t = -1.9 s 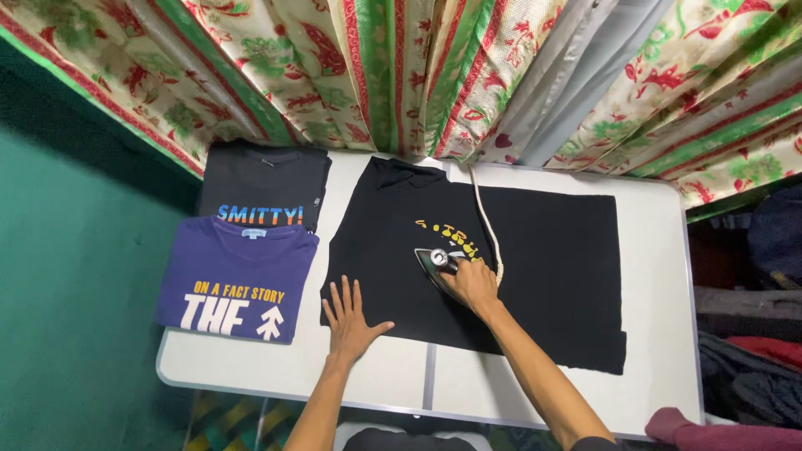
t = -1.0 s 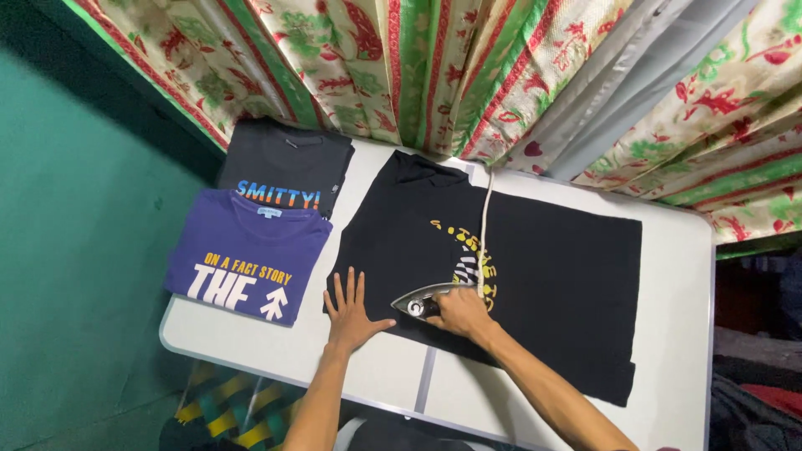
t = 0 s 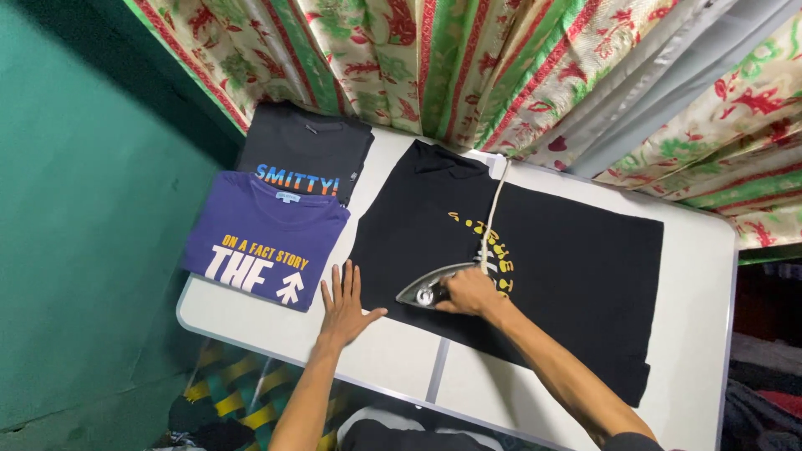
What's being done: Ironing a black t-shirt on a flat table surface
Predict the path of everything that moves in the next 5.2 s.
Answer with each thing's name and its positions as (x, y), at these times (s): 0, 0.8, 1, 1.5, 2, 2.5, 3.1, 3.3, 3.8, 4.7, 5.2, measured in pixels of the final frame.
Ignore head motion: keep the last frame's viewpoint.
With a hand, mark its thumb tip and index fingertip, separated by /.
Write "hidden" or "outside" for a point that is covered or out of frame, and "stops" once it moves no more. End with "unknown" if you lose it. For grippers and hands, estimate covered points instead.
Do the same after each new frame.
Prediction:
corded clothes iron: (436, 289) (444, 257) (448, 255) (467, 237) (418, 270) (423, 252) (430, 247) (448, 228) (448, 220) (406, 248) (455, 213)
right hand: (438, 305)/(445, 286) (441, 265)/(455, 256) (452, 264)/(465, 255) (467, 241)/(480, 236) (417, 282)/(427, 266) (421, 261)/(438, 252) (426, 252)/(444, 248) (439, 226)/(460, 230) (440, 218)/(460, 220) (403, 258)/(420, 247) (451, 212)/(468, 212)

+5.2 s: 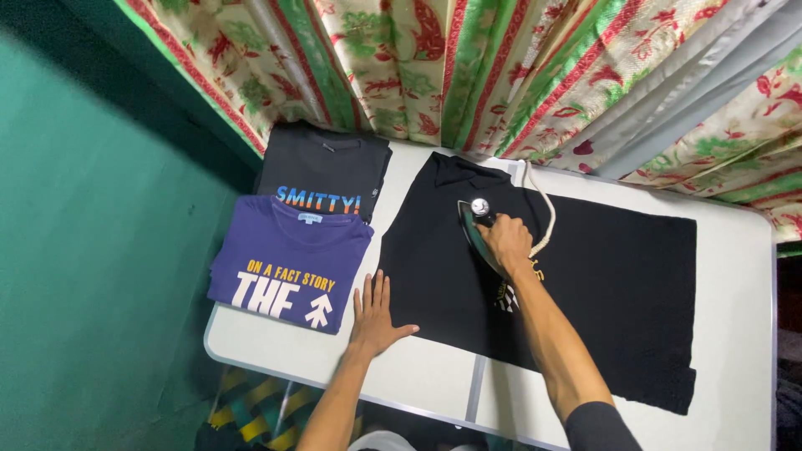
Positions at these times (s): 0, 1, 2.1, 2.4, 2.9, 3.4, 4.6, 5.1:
corded clothes iron: (482, 225) (442, 260) (485, 235) (436, 285) (437, 270) (454, 251) (474, 286) (458, 303)
left hand: (421, 328)/(388, 279) (420, 329)/(388, 279) (419, 328)/(387, 278) (419, 328)/(386, 277) (420, 327)/(383, 279) (420, 327)/(384, 279) (420, 330)/(384, 281) (424, 322)/(405, 283)
right hand: (479, 226)/(496, 224) (438, 268)/(454, 260) (480, 239)/(497, 234) (439, 298)/(449, 282) (437, 279)/(451, 271) (457, 257)/(473, 252) (476, 295)/(487, 289) (457, 318)/(470, 305)

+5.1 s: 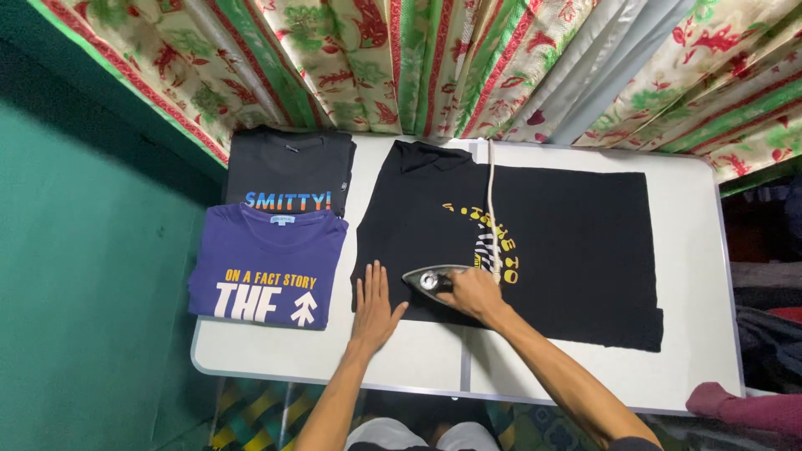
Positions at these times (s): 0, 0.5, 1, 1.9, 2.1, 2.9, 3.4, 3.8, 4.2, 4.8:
corded clothes iron: (439, 281) (472, 247) (461, 251) (475, 228) (465, 231) (424, 217) (426, 221) (428, 226) (446, 205) (426, 232)
right hand: (439, 295)/(451, 281) (468, 254)/(487, 247) (460, 263)/(475, 252) (471, 231)/(493, 224) (459, 239)/(478, 230) (426, 222)/(445, 216) (425, 233)/(447, 227) (426, 236)/(448, 229) (444, 210)/(464, 206) (428, 243)/(444, 232)

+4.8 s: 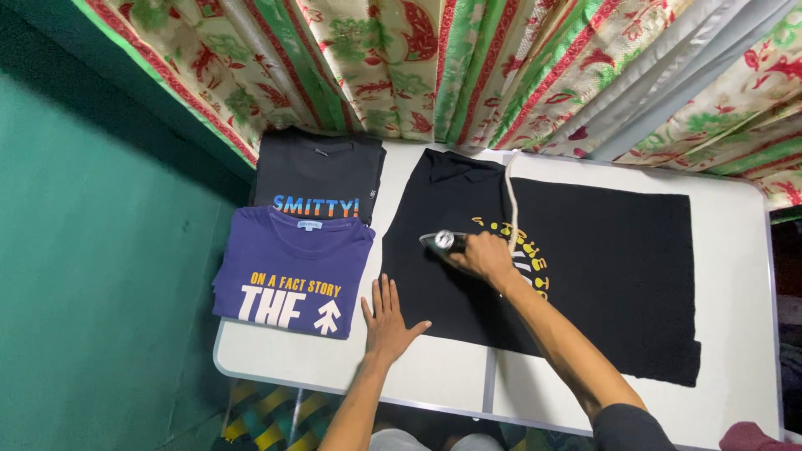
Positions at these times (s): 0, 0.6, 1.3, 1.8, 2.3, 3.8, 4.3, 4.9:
corded clothes iron: (451, 247) (460, 231) (466, 266) (485, 269) (486, 274) (526, 252) (470, 297) (505, 252)
left hand: (432, 321)/(393, 282) (432, 324)/(393, 284) (430, 324)/(393, 285) (442, 317)/(415, 278) (449, 317)/(413, 279) (444, 320)/(406, 284) stops
right hand: (453, 258)/(469, 248) (457, 243)/(476, 236) (464, 278)/(479, 269) (481, 280)/(498, 273) (482, 284)/(496, 274) (524, 254)/(543, 247) (470, 312)/(482, 295) (502, 257)/(525, 254)

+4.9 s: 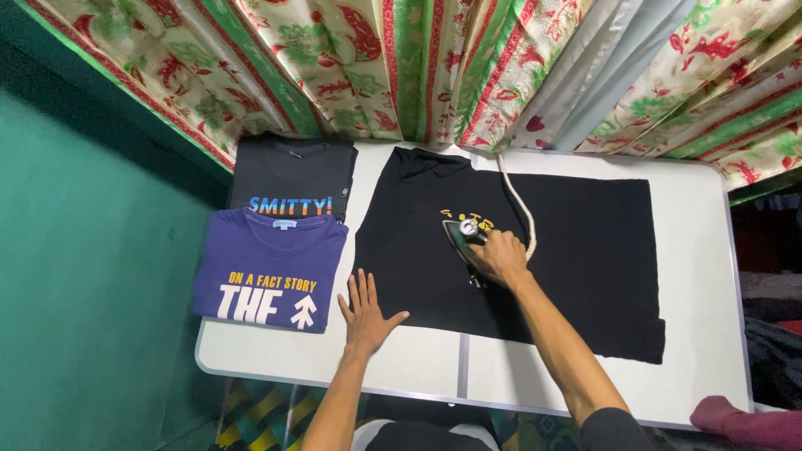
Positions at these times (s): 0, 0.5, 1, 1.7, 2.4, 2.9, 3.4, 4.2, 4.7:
corded clothes iron: (471, 242) (421, 272) (461, 239) (410, 271) (406, 264) (419, 223) (448, 229) (478, 225) (425, 238)
left hand: (410, 313)/(370, 277) (409, 308)/(370, 273) (403, 310)/(366, 276) (405, 314)/(358, 275) (405, 314)/(359, 274) (406, 315)/(359, 275) (402, 308)/(359, 274) (414, 300)/(383, 265) (411, 302)/(376, 267)
right hand: (468, 246)/(491, 243) (422, 286)/(435, 275) (456, 243)/(477, 236) (415, 276)/(423, 268) (407, 274)/(419, 263) (422, 223)/(435, 219) (447, 234)/(465, 230) (474, 223)/(488, 218) (427, 247)/(440, 238)

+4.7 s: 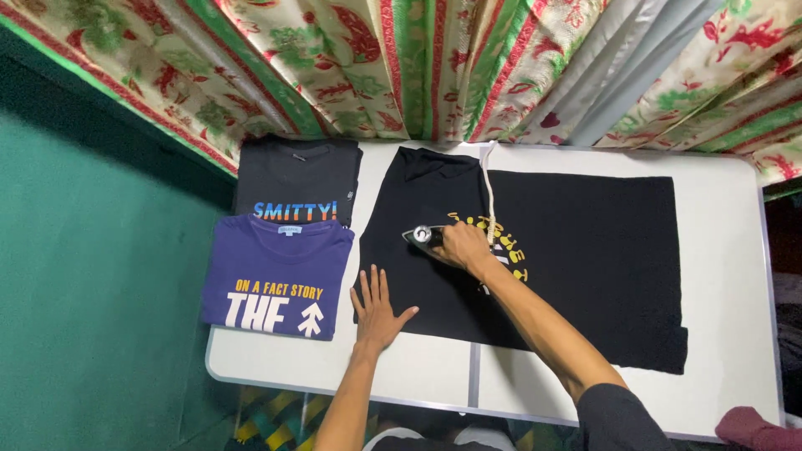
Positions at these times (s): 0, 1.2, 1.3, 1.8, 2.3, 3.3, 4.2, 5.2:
corded clothes iron: (434, 241) (468, 248) (480, 241) (458, 295) (476, 260) (450, 275) (466, 249) (449, 222)
left hand: (420, 308)/(384, 272) (421, 309)/(384, 273) (420, 308)/(385, 272) (397, 295)/(394, 270) (396, 302)/(378, 277) (388, 305)/(378, 275) (397, 299)/(386, 268) (393, 295)/(376, 266)
right hand: (436, 250)/(450, 240) (468, 256)/(483, 250) (479, 246)/(497, 242) (461, 310)/(473, 293) (476, 269)/(493, 260) (449, 288)/(462, 279) (461, 256)/(483, 252) (449, 228)/(466, 221)

